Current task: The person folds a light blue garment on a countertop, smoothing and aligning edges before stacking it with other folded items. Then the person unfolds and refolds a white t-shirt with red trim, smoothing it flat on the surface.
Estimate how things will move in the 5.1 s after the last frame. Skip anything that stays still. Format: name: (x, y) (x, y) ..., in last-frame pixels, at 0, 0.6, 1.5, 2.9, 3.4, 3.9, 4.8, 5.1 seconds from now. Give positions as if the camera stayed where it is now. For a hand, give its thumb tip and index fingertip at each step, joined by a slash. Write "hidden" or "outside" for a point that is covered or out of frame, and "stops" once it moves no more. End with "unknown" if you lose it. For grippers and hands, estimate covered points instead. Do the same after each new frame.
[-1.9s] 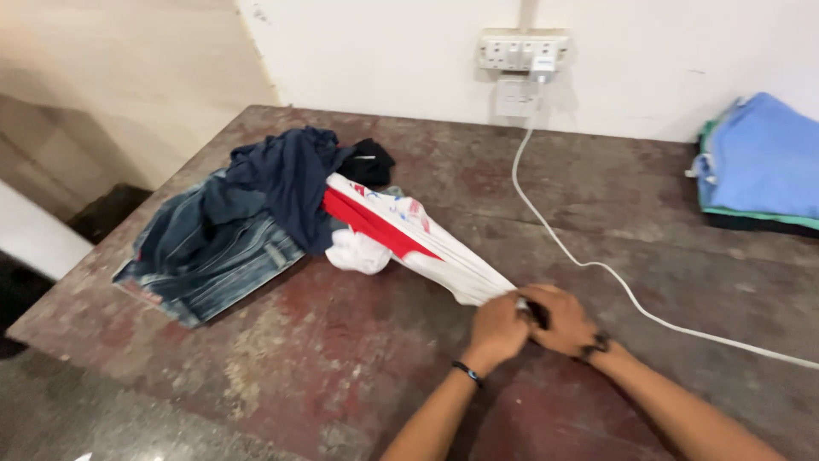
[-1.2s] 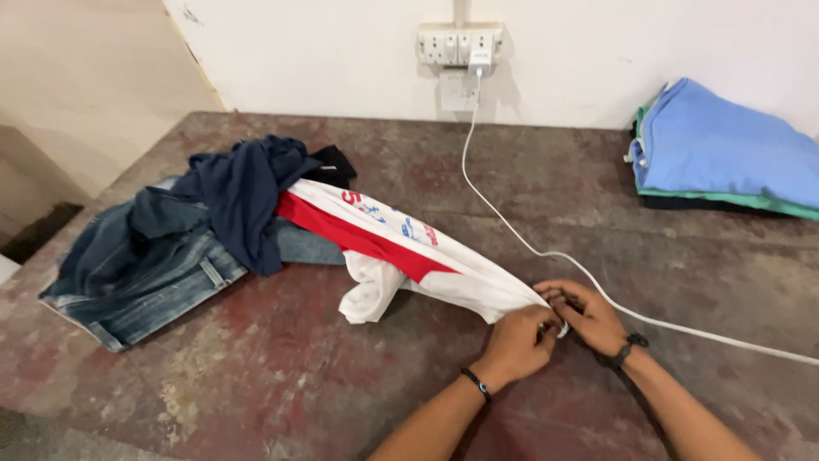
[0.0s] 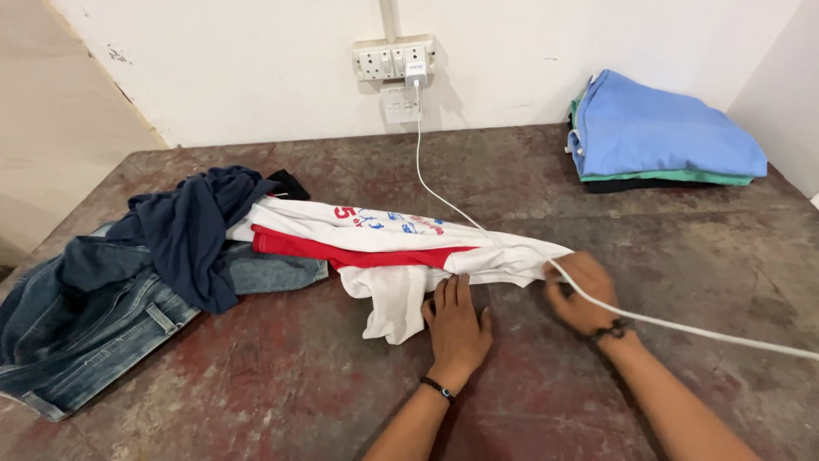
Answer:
white t-shirt with red trim: (403, 250) (406, 260) (407, 331) (458, 307) (401, 288) (431, 314) (453, 288) (454, 289)
left hand: (486, 313)/(463, 277) (495, 314)/(477, 296) (578, 386)/(582, 369) (527, 382)/(490, 376) (434, 293)/(431, 271) (544, 387)/(553, 346) (358, 281)/(339, 271) (440, 294)/(444, 274)
right hand: (548, 275)/(550, 267) (521, 297)/(522, 286) (570, 315)/(535, 318) (553, 299)/(548, 278) (540, 301)/(531, 296) (537, 308)/(514, 286) (670, 245)/(667, 249) (579, 271)/(585, 240)

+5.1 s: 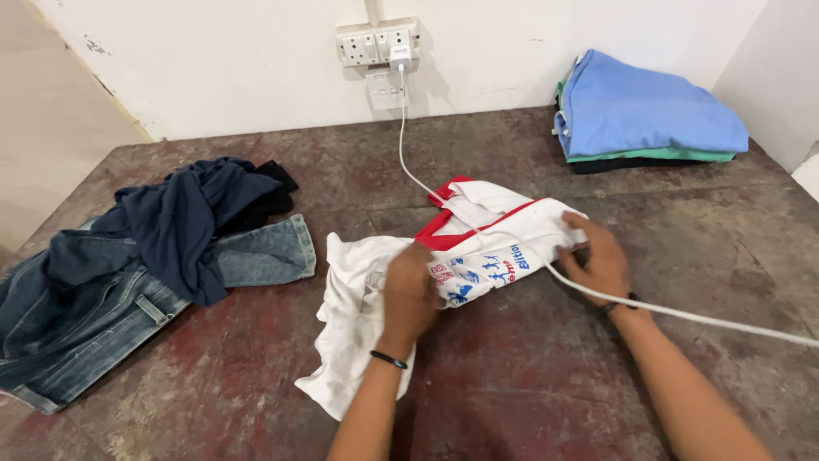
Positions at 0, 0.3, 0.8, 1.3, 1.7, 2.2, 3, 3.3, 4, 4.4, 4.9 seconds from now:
white t-shirt with red trim: (442, 271) (436, 286) (436, 291) (489, 303) (515, 336) (513, 358) (517, 331) (428, 254) (448, 299) (468, 298) (487, 288)
left hand: (427, 276)/(430, 256) (487, 308)/(481, 306) (491, 310)/(489, 281) (498, 234)/(501, 203) (479, 250)/(472, 235) (481, 302)/(489, 282) (484, 346)/(482, 308) (395, 258)/(383, 241) (554, 402)/(549, 389) (580, 401)/(603, 371) (564, 368)/(573, 353)
right hand: (564, 252)/(570, 221) (556, 250)/(563, 252) (515, 301)/(504, 276) (558, 265)/(526, 198) (550, 238)/(534, 185) (563, 304)/(531, 272) (581, 300)/(583, 271) (596, 261)/(595, 246) (573, 261)/(573, 258) (594, 238)/(593, 227) (597, 256)/(605, 231)

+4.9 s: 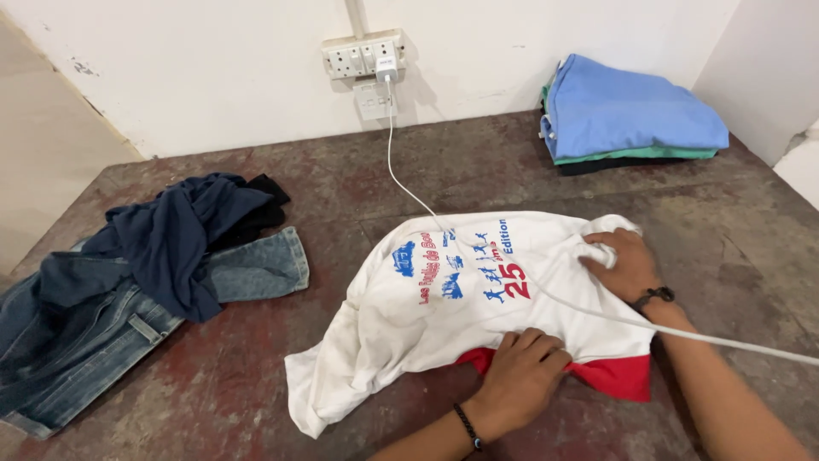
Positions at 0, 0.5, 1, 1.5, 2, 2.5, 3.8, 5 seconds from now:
white t-shirt with red trim: (480, 297) (555, 287) (568, 290) (606, 281) (553, 284) (528, 284) (470, 288) (511, 342)
left hand: (559, 374)/(566, 358) (625, 427)/(626, 404) (547, 379)/(552, 358) (453, 293)/(450, 286) (364, 232)/(349, 217) (389, 281)/(381, 253) (471, 350)/(459, 305) (417, 271)/(418, 247)
right hand: (587, 260)/(593, 235) (669, 211)/(672, 191) (584, 308)/(573, 262) (525, 272)/(516, 259) (471, 308)/(464, 293) (456, 347)/(435, 307) (553, 326)/(549, 274) (602, 275)/(609, 244)

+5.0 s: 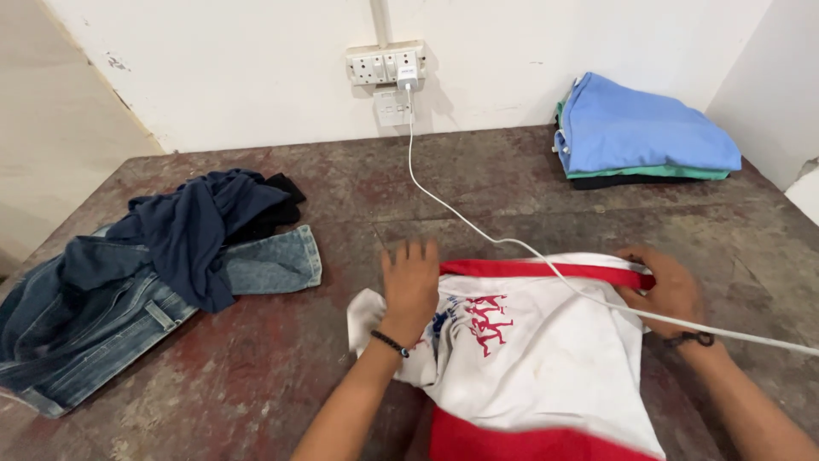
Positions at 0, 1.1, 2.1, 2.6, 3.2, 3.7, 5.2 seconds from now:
white t-shirt with red trim: (525, 346) (482, 309) (519, 336) (568, 337) (572, 339) (559, 330) (528, 327)
left hand: (434, 271)/(436, 247) (553, 394)/(560, 358) (623, 455)/(647, 418) (659, 417)/(669, 390) (555, 359)/(556, 337) (401, 298)/(384, 284) (367, 266)/(370, 252)
right hand: (618, 284)/(626, 254) (573, 304)/(567, 279) (601, 291)/(639, 248) (682, 234)/(685, 192) (519, 277)/(520, 252) (478, 273)/(481, 254) (490, 267)/(477, 259)

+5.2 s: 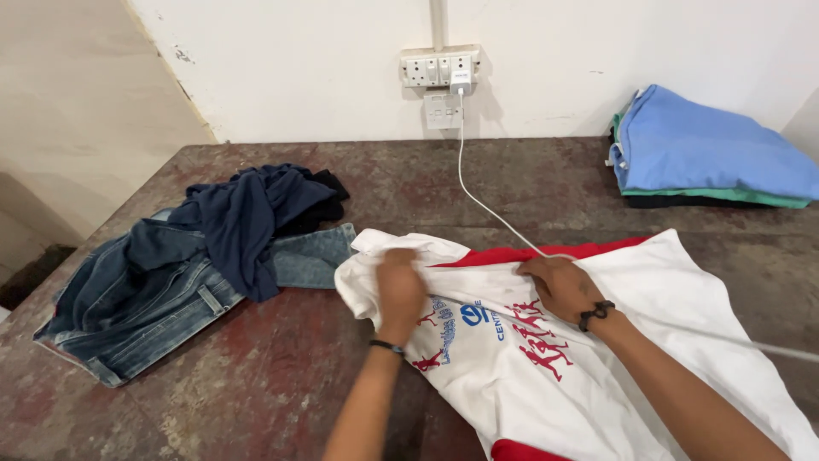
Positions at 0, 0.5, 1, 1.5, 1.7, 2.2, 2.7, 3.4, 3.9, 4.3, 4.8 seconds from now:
white t-shirt with red trim: (576, 346) (577, 337) (579, 320) (577, 286) (578, 287) (593, 287) (600, 285) (600, 285) (612, 301) (618, 298) (606, 300)
left hand: (412, 269)/(415, 254) (512, 274)/(500, 255) (553, 288)/(532, 267) (555, 245)/(537, 215) (552, 239)/(536, 211) (625, 319)/(598, 289) (685, 427)/(685, 389) (679, 396)/(667, 384) (686, 444)/(693, 421) (534, 363)/(544, 348) (476, 340)/(481, 330)
right hand: (537, 279)/(523, 270) (644, 274)/(648, 246) (621, 272)/(640, 259) (624, 238)/(637, 209) (626, 232)/(634, 210) (649, 308)/(644, 271) (747, 325)/(793, 363) (780, 385)/(774, 320) (780, 342)/(794, 325) (543, 329)/(538, 322) (524, 397)/(522, 376)

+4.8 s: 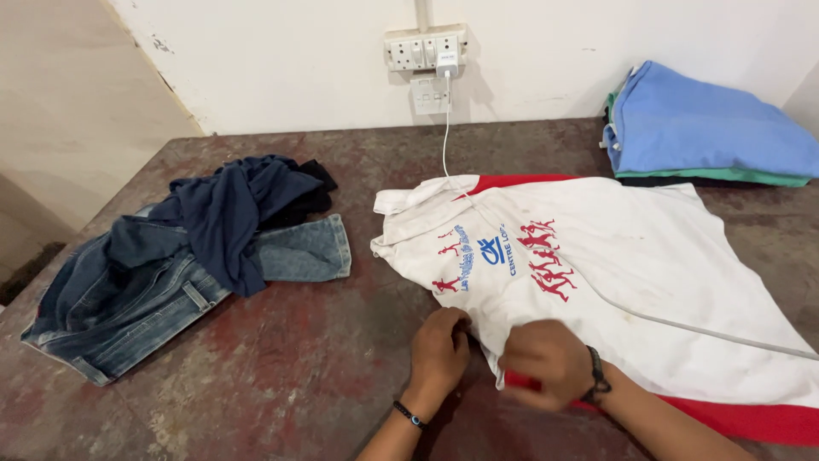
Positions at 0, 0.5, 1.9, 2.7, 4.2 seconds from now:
white t-shirt with red trim: (589, 288) (592, 292) (592, 296) (588, 289) (574, 301)
left hand: (460, 332)/(464, 321) (515, 360)/(501, 324) (482, 368)/(495, 362) (448, 314)/(446, 299) (414, 306)/(405, 321)
right hand: (504, 388)/(502, 367) (540, 295)/(533, 293) (491, 424)/(476, 339) (531, 308)/(519, 295) (500, 356)/(482, 353)

